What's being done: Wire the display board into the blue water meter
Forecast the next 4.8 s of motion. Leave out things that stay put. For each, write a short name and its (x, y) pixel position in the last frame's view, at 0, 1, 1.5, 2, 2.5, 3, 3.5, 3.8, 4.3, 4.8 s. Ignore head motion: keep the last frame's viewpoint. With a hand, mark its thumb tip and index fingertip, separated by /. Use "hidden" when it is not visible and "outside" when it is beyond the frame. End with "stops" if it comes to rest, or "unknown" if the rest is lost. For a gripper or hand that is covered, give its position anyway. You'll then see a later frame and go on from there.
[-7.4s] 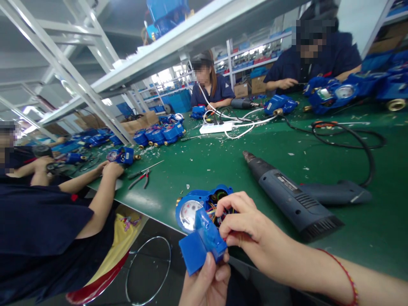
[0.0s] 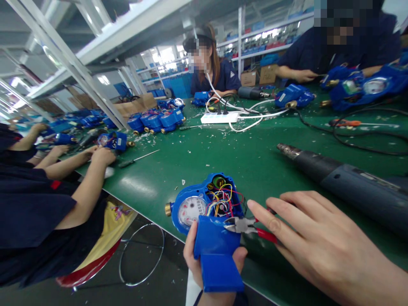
blue display board module: (217, 251) (217, 251) (216, 252) (220, 252) (217, 253) (221, 252) (226, 259) (229, 261) (227, 262) (226, 258)
red-handled cutting pliers: (255, 228) (260, 228) (265, 234) (262, 233) (260, 233) (263, 230) (280, 234) (274, 241) (266, 233) (264, 233)
right hand: (277, 227)/(254, 208) (278, 222)/(250, 203) (279, 228)/(254, 207) (273, 223)/(252, 209) (272, 225)/(256, 214) (273, 223)/(255, 213) (286, 229)/(265, 221) (283, 232)/(259, 213) (275, 219)/(251, 207) (272, 224)/(256, 214)

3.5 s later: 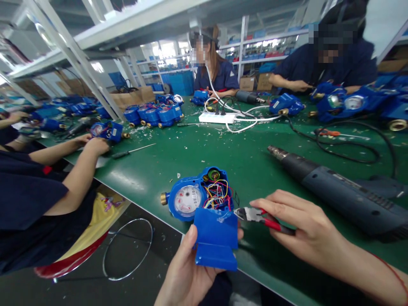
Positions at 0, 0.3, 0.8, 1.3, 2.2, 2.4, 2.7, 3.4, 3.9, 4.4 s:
blue display board module: (216, 237) (218, 239) (218, 238) (218, 233) (204, 234) (205, 234) (211, 232) (218, 233) (219, 235) (217, 243)
red-handled cutting pliers: (263, 218) (257, 224) (252, 217) (250, 217) (278, 182) (265, 202) (261, 208) (247, 218) (263, 200) (261, 219)
left hand: (195, 220)/(223, 219) (194, 216)/(218, 214) (199, 215)/(221, 210) (200, 212)/(223, 208) (180, 211)/(213, 206) (182, 212)/(214, 205) (187, 213)/(217, 207) (197, 215)/(218, 206) (196, 218)/(221, 210) (202, 229)/(207, 223)
right hand: (268, 215)/(252, 207) (266, 217)/(247, 200) (260, 206)/(241, 195) (257, 210)/(244, 202) (272, 194)/(262, 186) (272, 198)/(255, 180) (270, 203)/(251, 186) (255, 211)/(241, 198) (263, 201)/(248, 188) (265, 215)/(246, 199)

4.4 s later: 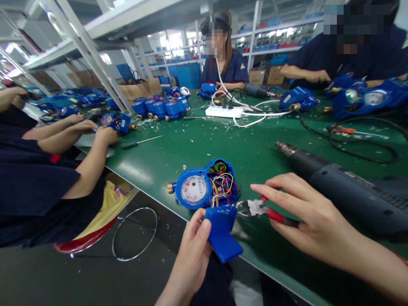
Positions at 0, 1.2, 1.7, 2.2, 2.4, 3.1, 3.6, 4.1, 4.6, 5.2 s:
blue display board module: (221, 230) (216, 221) (217, 221) (221, 224) (220, 224) (218, 230) (218, 233) (220, 231) stops
red-handled cutting pliers: (266, 210) (241, 253) (259, 213) (262, 210) (263, 208) (248, 220) (246, 218) (248, 216) (258, 207) (246, 217)
left hand: (208, 217)/(212, 212) (207, 256)/(207, 259) (212, 234)/(201, 211) (213, 244)/(207, 212) (207, 234)/(208, 222) (212, 220)/(206, 227) (212, 220)/(207, 223) (212, 217)/(205, 222) (215, 218)/(207, 225) (216, 218)/(207, 223)
right hand: (270, 207)/(252, 191) (251, 240)/(233, 226) (267, 237)/(242, 214) (259, 229)/(245, 199) (266, 217)/(249, 195) (264, 219)/(244, 202) (260, 217)/(242, 200) (261, 213)/(247, 199) (268, 211)/(252, 191) (261, 215)/(244, 198)

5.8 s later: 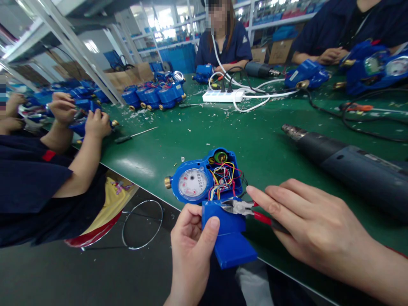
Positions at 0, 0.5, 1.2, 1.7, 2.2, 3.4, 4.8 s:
blue display board module: (227, 230) (226, 230) (228, 229) (226, 230) (222, 226) (223, 212) (224, 210)
red-handled cutting pliers: (252, 211) (278, 184) (259, 210) (256, 212) (283, 221) (255, 222) (252, 222)
right hand: (270, 209)/(251, 192) (294, 192)/(271, 171) (275, 211)/(256, 190) (274, 212)/(258, 197) (297, 215)/(264, 198) (280, 234)/(254, 204) (277, 232)/(250, 207)

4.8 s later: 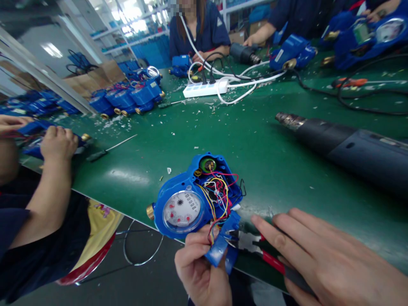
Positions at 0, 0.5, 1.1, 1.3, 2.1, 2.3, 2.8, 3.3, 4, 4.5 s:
blue display board module: (224, 241) (223, 243) (221, 243) (223, 245) (221, 247) (220, 246) (220, 246) (221, 247) (219, 247) (234, 235)
red-handled cutting pliers: (261, 247) (270, 246) (279, 234) (274, 234) (288, 217) (285, 231) (278, 229) (278, 209) (278, 193) (288, 189)
left hand: (223, 242)/(208, 253) (222, 244)/(202, 251) (220, 243)/(198, 250) (222, 246)/(197, 252) (214, 250)/(193, 249) (213, 248)/(193, 247) (211, 247)/(190, 243) (212, 247)/(191, 244) (211, 248)/(189, 243) (228, 241)/(205, 243)
right hand: (294, 257)/(256, 228) (301, 242)/(266, 228) (297, 240)/(266, 214) (293, 244)/(263, 214) (305, 226)/(275, 206) (301, 231)/(270, 207) (286, 219)/(260, 206) unknown

